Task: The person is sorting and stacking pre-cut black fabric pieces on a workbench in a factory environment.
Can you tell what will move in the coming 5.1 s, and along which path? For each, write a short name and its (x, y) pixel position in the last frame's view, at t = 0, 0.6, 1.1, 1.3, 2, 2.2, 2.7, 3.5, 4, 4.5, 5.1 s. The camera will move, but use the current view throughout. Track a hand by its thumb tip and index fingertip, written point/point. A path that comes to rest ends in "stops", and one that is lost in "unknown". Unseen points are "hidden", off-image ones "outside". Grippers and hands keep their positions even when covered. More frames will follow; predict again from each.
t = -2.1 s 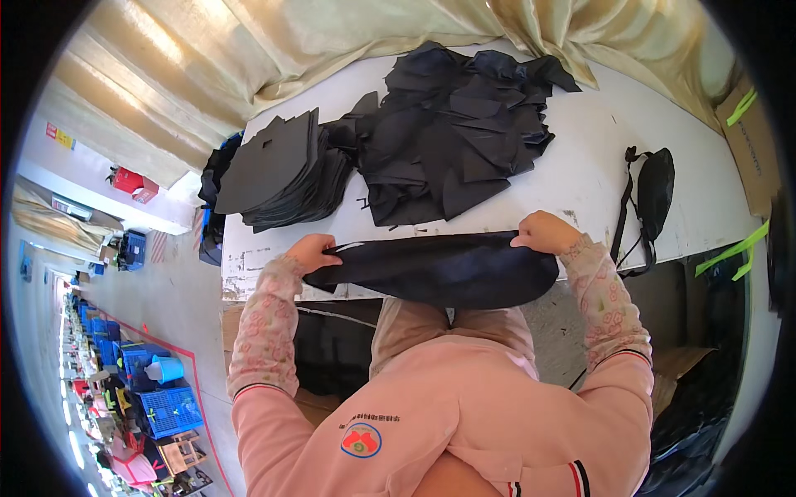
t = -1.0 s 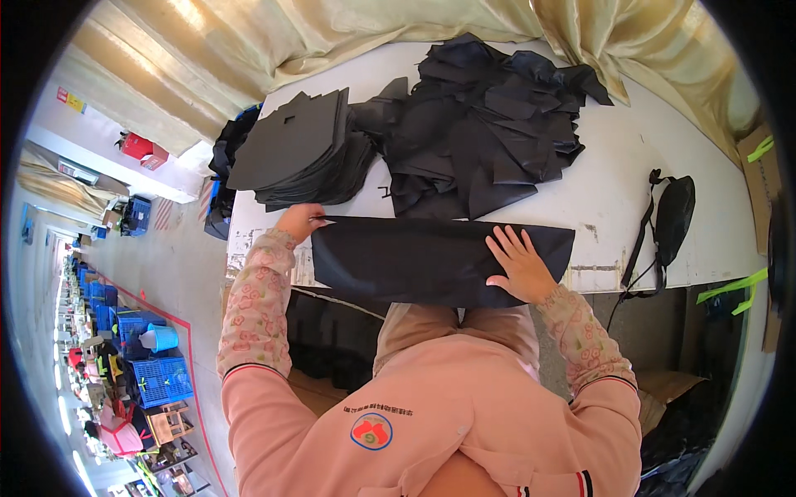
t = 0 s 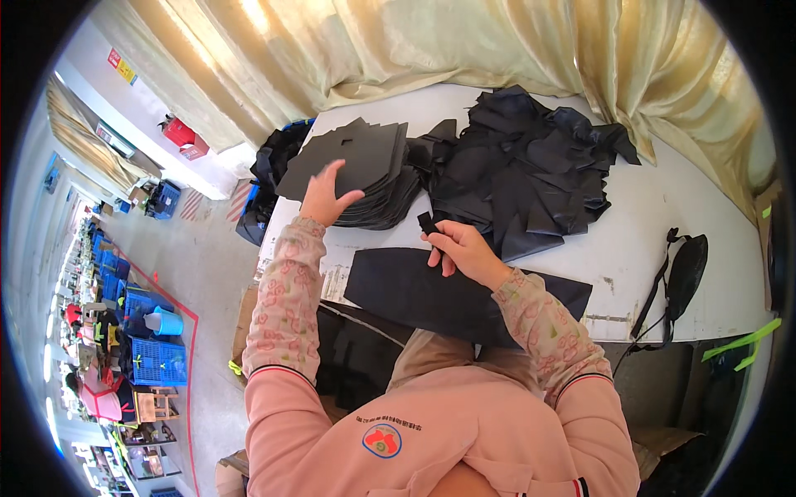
long black fabric piece with strap: (458, 298) (459, 297) (462, 299) (463, 296) (474, 299) (480, 298) (497, 314) (526, 314) (458, 300) stops
stiff dark gray slotted panel: (343, 160) (343, 160) (347, 158) (347, 158) (346, 144) (398, 198) (449, 262) (467, 274) (526, 310) stops
left hand: (358, 189)/(341, 162) (369, 192)/(355, 172) (370, 192)/(356, 170) (366, 189)/(357, 168) (313, 194)/(313, 179) (342, 244)/(343, 229) (382, 307)/(410, 289) (446, 250)/(451, 238) (306, 243)/(307, 248) (488, 270)/(492, 253) (507, 297)/(528, 282)
right hand: (431, 237)/(427, 243) (436, 249)/(438, 243) (428, 262)/(425, 259) (428, 265)/(425, 261) (441, 241)/(440, 236) (446, 217)/(446, 208) (461, 234)/(457, 231) (474, 274)/(454, 253) (542, 285)/(540, 264) (541, 296)/(542, 268) (539, 295)/(537, 270)

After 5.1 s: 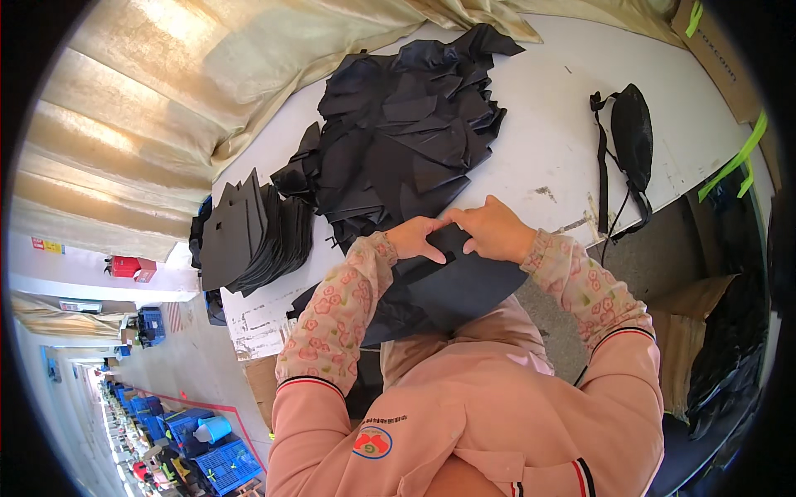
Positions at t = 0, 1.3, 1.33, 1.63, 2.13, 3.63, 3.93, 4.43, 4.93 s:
long black fabric piece with strap: hidden (395, 166) (392, 168) (384, 164) (334, 167) (393, 264) (409, 312) (487, 332) (395, 321)
left hand: (441, 265)/(457, 237) (457, 289)/(447, 244) (452, 282)/(438, 239) (387, 222)/(362, 193) (300, 175)/(274, 141) (249, 245)/(244, 236) (326, 290)/(310, 245) (417, 312)/(425, 292) (303, 328)/(293, 326)
right hand: (469, 248)/(453, 226) (437, 167)/(448, 161) (424, 171)/(434, 164) (372, 249)/(371, 238) (322, 122)/(311, 109) (455, 268)/(447, 260) (465, 269)/(453, 271) (450, 385)/(374, 345) (496, 260)/(495, 269)

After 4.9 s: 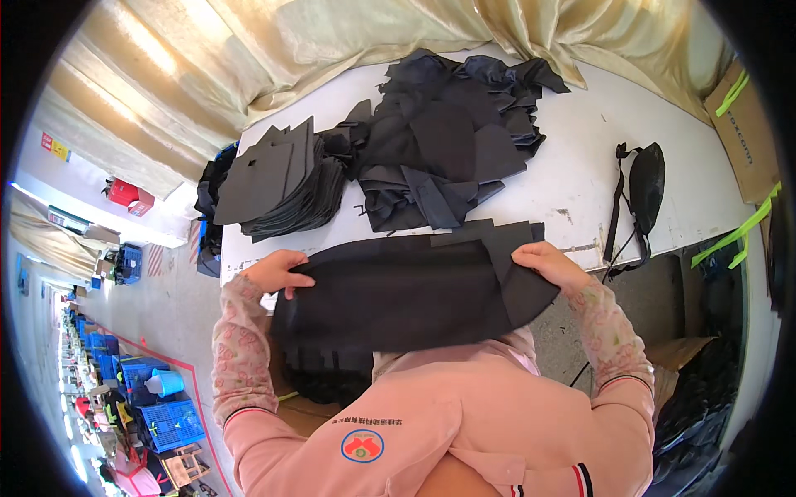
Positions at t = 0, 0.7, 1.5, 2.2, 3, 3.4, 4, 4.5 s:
long black fabric piece with strap: (410, 296) (419, 280) (422, 278) (413, 277) (403, 289) (401, 283) (410, 278) (453, 298)
stiff dark gray slotted panel: (254, 181) (254, 181) (254, 181) (254, 181) (254, 181) (252, 179) (302, 204) (399, 261)
left hand: (313, 285)/(301, 282) (335, 272)/(330, 255) (337, 269)/(330, 259) (286, 270)/(285, 267) (363, 224)/(359, 237) (280, 217)/(266, 194) (260, 250)/(255, 231) (369, 266)/(359, 233)
right hand: (515, 259)/(511, 268) (514, 253)/(514, 242) (521, 236)/(516, 221) (475, 301)/(467, 260) (359, 254)/(348, 225) (378, 235)/(376, 235) (376, 212)/(377, 204) (384, 232)/(377, 232)

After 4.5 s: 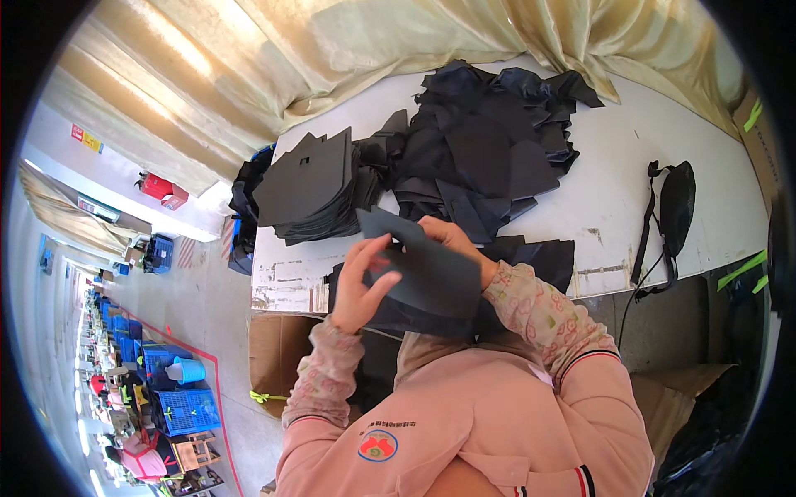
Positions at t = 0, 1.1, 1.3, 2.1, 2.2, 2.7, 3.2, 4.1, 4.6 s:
long black fabric piece with strap: (479, 313) (442, 288) stops
long black fabric piece with strap: hidden hidden hidden hidden hidden hidden (466, 210) (471, 182) (458, 193)
stiff dark gray slotted panel: (429, 273) (509, 282) stops
left hand: (400, 276)/(391, 244) (350, 258)/(339, 242) (463, 254)/(464, 235) (486, 274)/(496, 260) (486, 274)/(497, 260) (497, 263)/(508, 236) (495, 324)/(507, 285) (440, 183)/(433, 191) (452, 183)/(423, 157)
right hand: (416, 244)/(410, 244) (524, 261)/(526, 244) (519, 264)/(520, 243) (517, 264)/(523, 253) (519, 261)/(522, 253) (521, 262)/(522, 250) (491, 230)/(499, 219) (505, 149)/(501, 123) (467, 149)/(468, 142)

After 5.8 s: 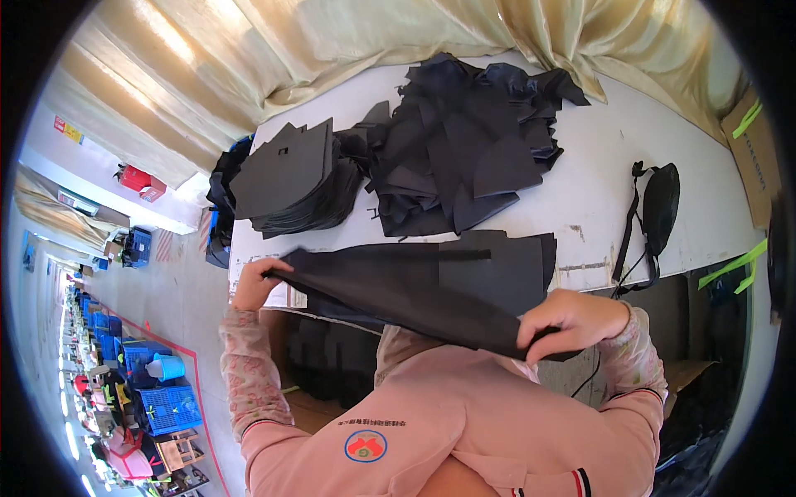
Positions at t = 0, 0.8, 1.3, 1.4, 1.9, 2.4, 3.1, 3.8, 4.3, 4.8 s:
long black fabric piece with strap: (417, 302) (427, 283) (414, 281) (401, 278) (379, 297) (414, 287) (502, 319) (543, 295) (412, 290) (456, 290)
stiff dark gray slotted panel: (280, 171) (280, 171) (280, 171) (280, 171) (285, 170) (282, 150) (417, 252) (425, 267) (490, 282) (490, 284)
left hand: (278, 282)/(287, 271) (336, 273)/(324, 265) (315, 256)/(314, 247) (345, 252)/(343, 236) (311, 203)/(295, 181) (272, 193)/(268, 169) (375, 316)/(394, 280) (366, 237)/(364, 230) (264, 263)/(265, 263) (466, 260)/(479, 242)
right hand: (532, 363)/(526, 351) (486, 304)/(476, 264) (484, 294)/(472, 259) (452, 270)/(446, 238) (415, 253)/(414, 253) (412, 248)/(413, 247) (421, 225)/(417, 217) (455, 250)/(440, 233) (504, 250)/(494, 232) (500, 264)/(489, 232)

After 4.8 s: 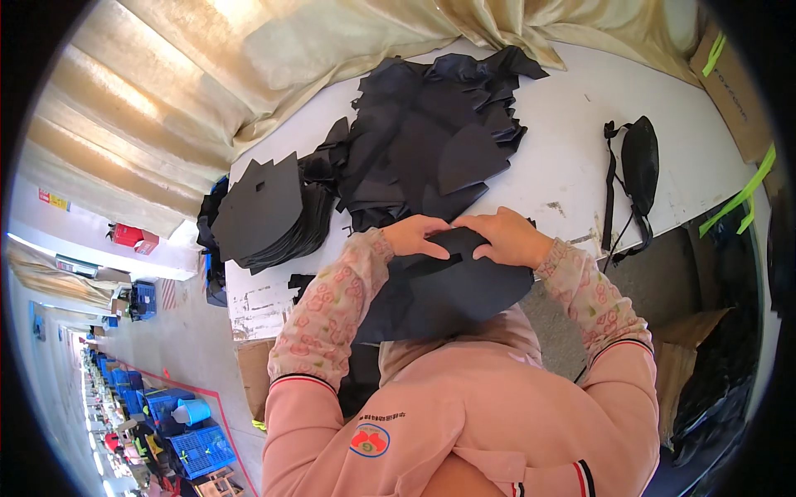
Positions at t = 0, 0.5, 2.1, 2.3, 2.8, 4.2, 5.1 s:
long black fabric piece with strap: hidden hidden (453, 148) (433, 155) (450, 209) (421, 299) (413, 293)
left hand: (445, 259)/(456, 238) (452, 265)/(470, 241) (468, 306)/(473, 269) (394, 218)/(395, 211) (453, 274)/(490, 258) (300, 327)/(293, 317) (336, 284)/(331, 278)
right hand: (479, 257)/(461, 228) (480, 257)/(461, 228) (482, 145)/(488, 135) (472, 182)/(473, 171) (491, 326)/(503, 312) (560, 314)/(537, 291) (483, 293)/(463, 260)

